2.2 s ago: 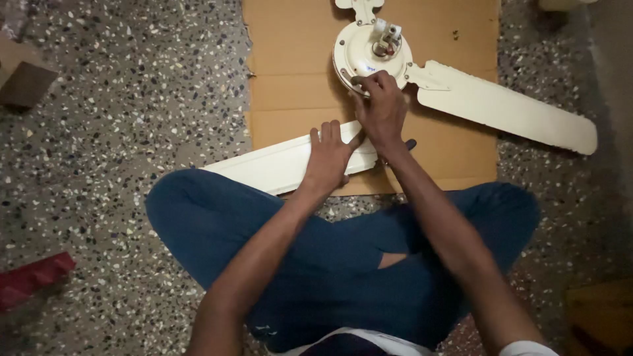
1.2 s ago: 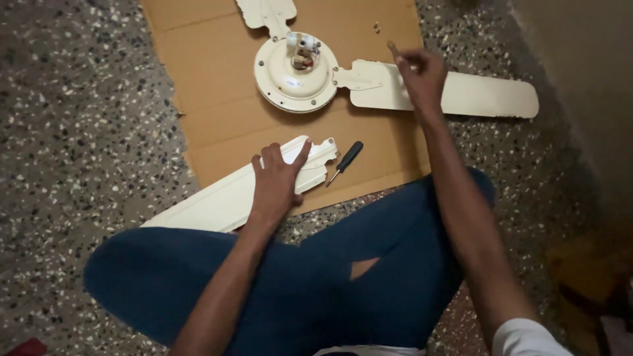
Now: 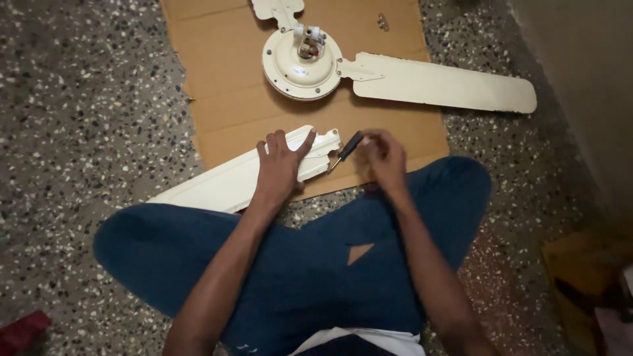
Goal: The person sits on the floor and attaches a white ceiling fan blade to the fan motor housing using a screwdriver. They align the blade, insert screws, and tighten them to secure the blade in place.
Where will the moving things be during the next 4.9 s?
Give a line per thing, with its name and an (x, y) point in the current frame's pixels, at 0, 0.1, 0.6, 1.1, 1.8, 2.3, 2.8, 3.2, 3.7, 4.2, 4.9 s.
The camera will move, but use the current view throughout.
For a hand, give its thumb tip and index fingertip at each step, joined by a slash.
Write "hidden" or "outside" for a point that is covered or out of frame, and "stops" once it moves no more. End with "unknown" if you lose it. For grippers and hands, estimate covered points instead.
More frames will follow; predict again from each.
loose white fan blade: (235, 180) (233, 185) (230, 183) (261, 136) (497, 59) (514, 49) (506, 42) (503, 40) (456, 2) outside outside
ceiling fan motor with two blades: (302, 63) (302, 63) (302, 63) (302, 63) (311, 73) (307, 70) (306, 67) (304, 66) (307, 65) (305, 59) (304, 56)
left hand: (299, 186)/(312, 131) (298, 188)/(314, 133) (308, 162)/(340, 135) (348, 157)/(385, 132) (275, 83)/(287, 93) (257, 76)/(274, 85) (260, 75)/(272, 83) (259, 77)/(272, 85) (263, 76)/(272, 84) (259, 69)/(268, 77) (257, 70)/(269, 75)
right hand: (365, 142)/(365, 135) (354, 151)/(353, 139) (346, 155)/(341, 156) (394, 143)/(389, 143) (522, 114)/(511, 110) (535, 124)/(518, 116) (532, 119)/(513, 113) (528, 121)/(513, 113) (537, 59)/(526, 62) outside outside

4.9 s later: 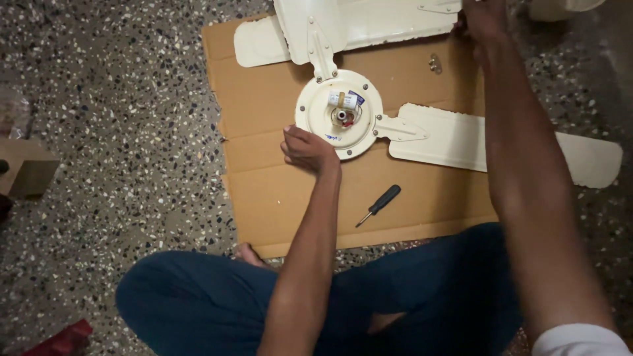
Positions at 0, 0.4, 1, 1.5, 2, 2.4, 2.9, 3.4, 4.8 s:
ceiling fan motor with two blades: (339, 114) (338, 113) (340, 115) (344, 111) (346, 107) (347, 109) (347, 128) (342, 170) (343, 184)
black-handled screwdriver: (380, 205) (380, 205) (380, 205) (380, 205) (380, 205) (380, 205) (380, 205) (380, 205) (387, 228)
left hand: (289, 128)/(303, 128) (288, 129)/(303, 131) (295, 124)/(301, 126) (306, 123)/(308, 128) (310, 115)/(308, 121) (307, 123)/(308, 126) (311, 144)/(309, 151) (309, 194)/(310, 196) (294, 202)/(293, 198)

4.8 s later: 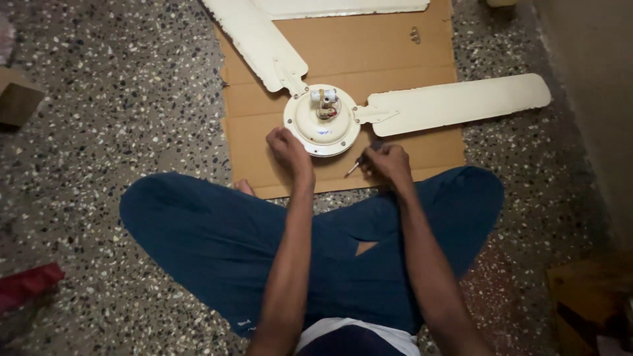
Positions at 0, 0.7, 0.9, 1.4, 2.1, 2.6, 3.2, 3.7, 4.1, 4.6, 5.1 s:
black-handled screwdriver: (362, 160) (360, 175) (365, 174) (378, 154) (391, 102) (391, 115) (384, 114) (381, 115) stops
left hand: (283, 130)/(280, 129) (316, 97)/(291, 80) (346, 108)/(303, 80) (345, 114)/(312, 85) stops
right hand: (366, 148)/(369, 162) (363, 164)/(367, 176) (367, 160)/(369, 171) (385, 142)/(381, 141) (393, 96)/(420, 78) (394, 107)/(418, 96) (376, 108)/(400, 102) (369, 111)/(392, 102) (370, 111)/(389, 99) stops

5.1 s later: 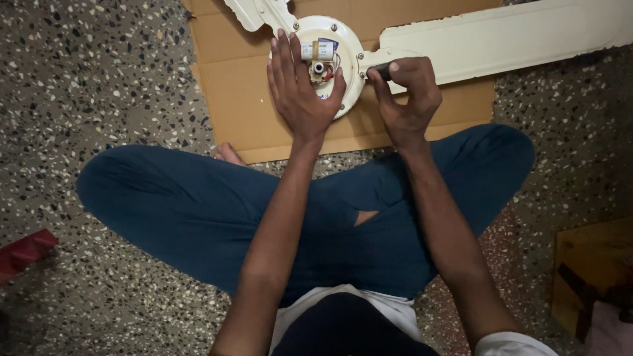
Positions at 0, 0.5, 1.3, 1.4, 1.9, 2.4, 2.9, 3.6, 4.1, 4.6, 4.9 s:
black-handled screwdriver: (381, 71) (378, 72) (379, 71) (379, 72) (380, 71) (381, 71) (380, 72) (379, 73) (388, 68) (365, 144) (368, 131)
right hand: (370, 73)/(392, 66) (369, 74)/(388, 67) (373, 74)/(392, 66) (374, 75)/(392, 67) (373, 75)/(393, 67) (377, 72)/(395, 66) (379, 74)/(392, 67) (384, 74)/(391, 65) (393, 66)/(410, 55) (365, 103)/(359, 105) (351, 101)/(349, 109)

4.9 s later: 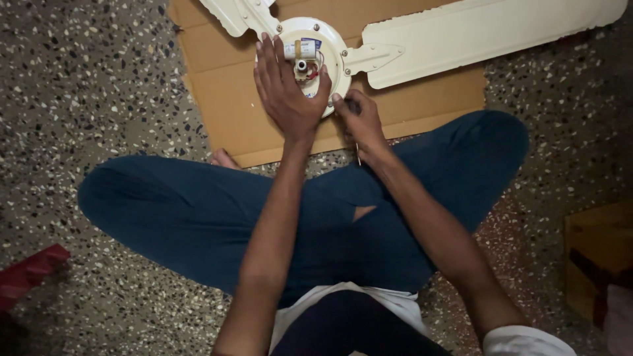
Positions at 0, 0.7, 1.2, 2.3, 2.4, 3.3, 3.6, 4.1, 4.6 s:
black-handled screwdriver: (355, 127) (356, 107) (358, 106) (372, 121) (375, 118) (375, 61) (372, 62) (366, 63) (364, 61)
left hand: (322, 68)/(275, 37) (351, 14)/outside outside/(364, 30) (357, 32)/(373, 28) (355, 24)/(374, 24) (358, 23)/(364, 22) (355, 30)/(362, 27) (353, 31)/(364, 25) (354, 31)/(359, 29)
right hand: (335, 98)/(335, 106) (333, 95)/(342, 107) (337, 96)/(343, 101) (350, 105)/(353, 91) (367, 111)/(363, 91) (371, 62)/(405, 49) (365, 66)/(395, 52) (358, 68)/(382, 51) (358, 68)/(382, 49)

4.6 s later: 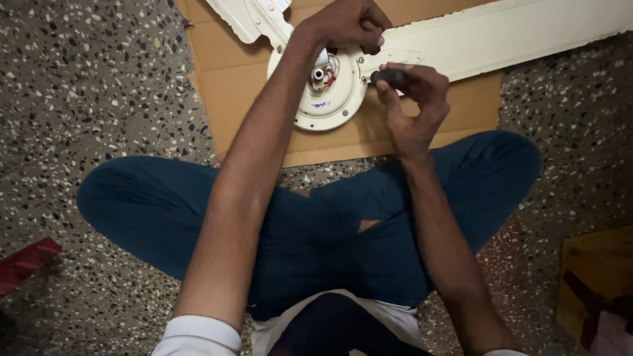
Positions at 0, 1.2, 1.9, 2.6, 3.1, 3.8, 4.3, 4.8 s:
left hand: (375, 42)/(381, 41) (376, 45)/(377, 48) (375, 47)/(371, 47) (373, 46)/(361, 46) (375, 45)/(369, 47) (374, 51)/(388, 45) (374, 51)/(387, 46) (374, 51)/(381, 50)
right hand: (379, 83)/(405, 67) (378, 85)/(398, 75) stops

